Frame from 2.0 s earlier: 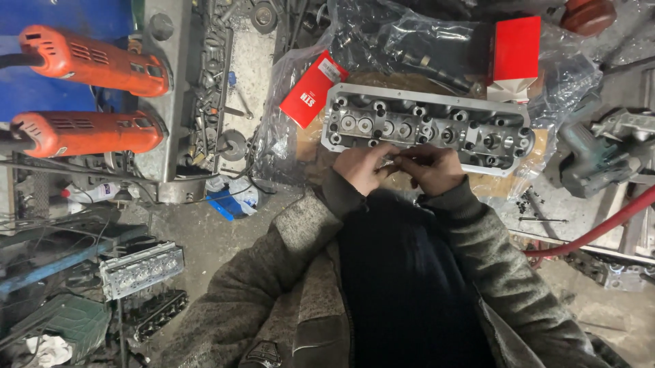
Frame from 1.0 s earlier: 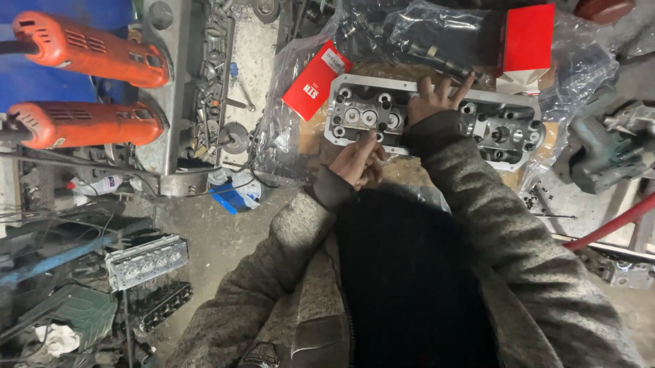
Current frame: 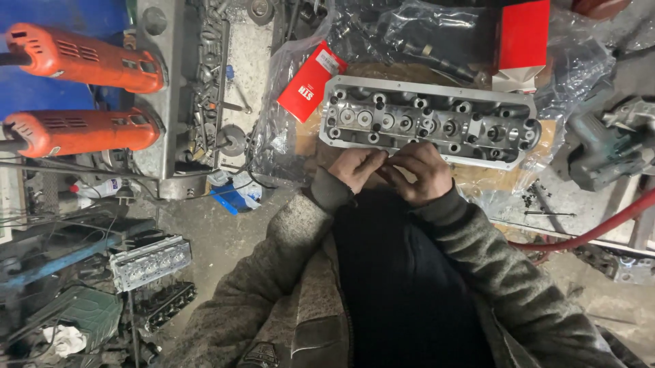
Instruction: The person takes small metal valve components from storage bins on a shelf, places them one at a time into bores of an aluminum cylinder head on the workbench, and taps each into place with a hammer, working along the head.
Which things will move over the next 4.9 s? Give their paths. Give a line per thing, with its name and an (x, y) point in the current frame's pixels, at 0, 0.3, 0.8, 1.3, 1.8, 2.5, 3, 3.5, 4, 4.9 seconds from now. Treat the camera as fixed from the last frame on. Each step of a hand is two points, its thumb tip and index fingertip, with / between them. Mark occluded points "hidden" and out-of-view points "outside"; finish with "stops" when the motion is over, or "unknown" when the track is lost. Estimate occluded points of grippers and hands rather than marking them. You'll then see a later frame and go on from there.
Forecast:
left hand: (383, 154)/(385, 164) (378, 140)/(373, 165) (358, 161)/(371, 153) (369, 148)/(378, 160) (363, 135)/(364, 165) (342, 144)/(344, 161) (348, 158)/(354, 150) (361, 159)/(355, 151) (355, 155)/(351, 151) (341, 146)/(338, 140)
right hand: (386, 170)/(391, 159) (388, 163)/(390, 153) (406, 119)/(406, 119) (401, 123)/(406, 113) (369, 157)/(370, 144) (375, 121)/(380, 123) (376, 115)/(379, 104) (378, 110)/(383, 107) (354, 153)/(357, 143) (362, 120)/(366, 117)

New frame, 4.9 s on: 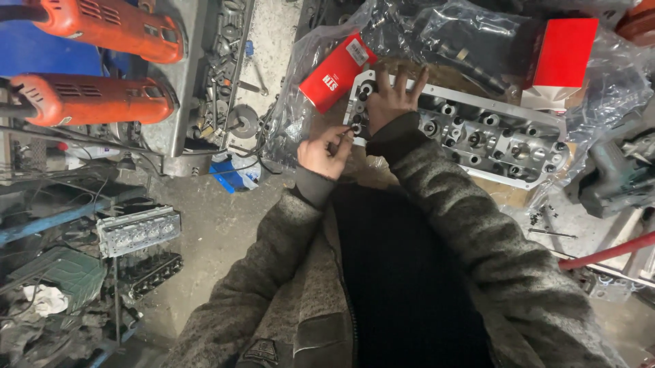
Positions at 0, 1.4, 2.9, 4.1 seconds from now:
long steel pliers: hidden hidden outside (654, 85)
left hand: (352, 136)/(348, 129) (539, 228)/(535, 219) (443, 86)/(470, 62) (504, 144)/(506, 129)
right hand: (374, 110)/(378, 107) outside outside outside

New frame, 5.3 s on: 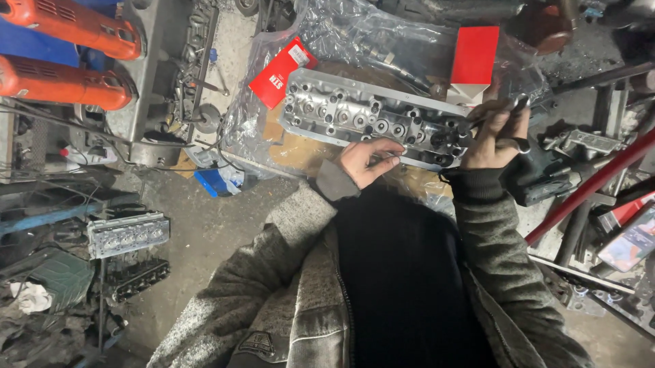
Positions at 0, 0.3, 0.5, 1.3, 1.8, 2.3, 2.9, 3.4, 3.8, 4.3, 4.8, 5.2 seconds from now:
long steel pliers: (491, 128) (530, 139) (531, 159) (586, 217) (606, 122) (621, 191) (621, 191) hidden hidden hidden hidden hidden
small valve stem seal: (403, 151) (402, 150) (412, 149) (413, 178) (447, 188) (576, 260) outside outside outside outside outside hidden
left hand: (397, 162)/(402, 150) (395, 162)/(400, 150) (405, 160)/(410, 143) (411, 178)/(411, 178) (443, 190)/(442, 184) (562, 270)/(588, 246) outside outside outside outside unknown
right hand: (503, 110)/(497, 104) (539, 136)/(519, 122) (592, 156)/(561, 134) (651, 205)/(619, 191) (572, 142)/(590, 126) (569, 279)/(592, 266) outside outside outside outside outside outside

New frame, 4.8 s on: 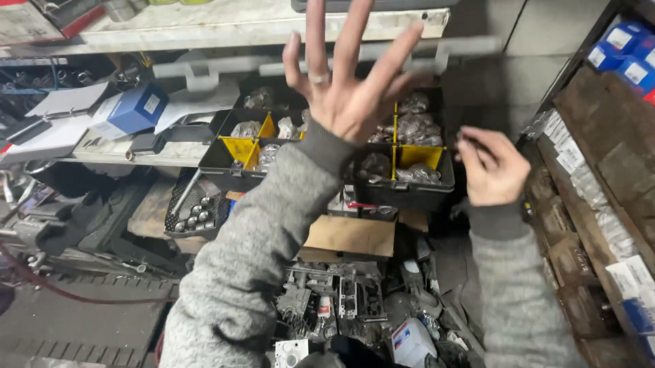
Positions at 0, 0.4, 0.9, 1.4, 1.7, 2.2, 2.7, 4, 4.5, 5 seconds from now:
translucent parts organizer lid: (327, 61) (321, 53) (332, 44) (341, 57) (340, 50) (341, 43) (339, 50) hidden hidden hidden
left hand: (416, 82)/(414, 39) (386, 43)/(393, 20) (417, 32)/outside (426, 47)/(431, 17) (427, 38)/(433, 9) (427, 34)/outside (422, 44)/(423, 6) outside outside outside
right hand: (459, 147)/(460, 135) (429, 96)/(430, 83) (429, 116)/(420, 108) (446, 124)/(452, 122) (460, 128)/(453, 118) (466, 101)/(461, 90) (495, 81)/(492, 81) outside outside outside

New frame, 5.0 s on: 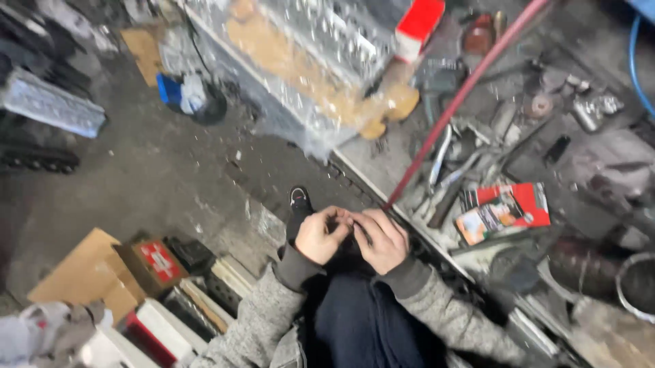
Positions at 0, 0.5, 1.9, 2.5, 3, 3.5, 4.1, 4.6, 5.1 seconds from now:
left hand: (348, 222)/(347, 212) (338, 101)/(348, 77) (355, 62)/(362, 56) (356, 42)/(357, 40) (345, 37)/(343, 35) (347, 47)/(346, 44) (359, 54)/(360, 53) outside outside
right hand: (356, 220)/(355, 212) (370, 77)/(376, 73) (361, 62)/(366, 61) outside outside outside outside outside (379, 67)/(369, 79)

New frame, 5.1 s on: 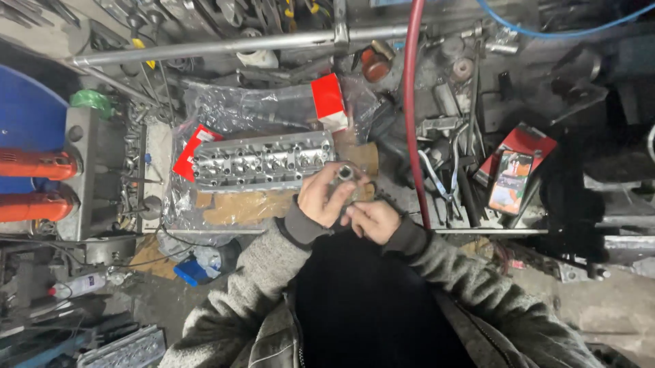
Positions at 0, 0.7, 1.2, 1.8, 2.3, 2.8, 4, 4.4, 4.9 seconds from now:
hammer with dark handle: (465, 186) (468, 185) (513, 161) (436, 168) (478, 19) outside (374, 155) (463, 150) (523, 122)
chrome deep socket: (346, 174) (340, 209) (319, 155) (372, 165) (427, 19) outside hidden hidden hidden
chrome deep socket: hidden hidden hidden hidden hidden hidden (325, 169) outside hidden
slim steel socket: hidden hidden hidden hidden hidden hidden hidden (420, 157) (459, 139)
left hand: (355, 186)/(355, 170) (340, 210)/(338, 197) (325, 161)/(319, 148) (361, 169)/(360, 144) (362, 28)/(366, 2) outside (323, 174)/(323, 157) (387, 11)/outside outside
right hand: (355, 207)/(352, 219) (474, 208)/(497, 204) (502, 199)/(511, 197) (429, 182)/(411, 167) (430, 37)/(436, 22) outside (358, 170)/(349, 160) (432, 158)/(423, 147) (472, 139)/(464, 131)

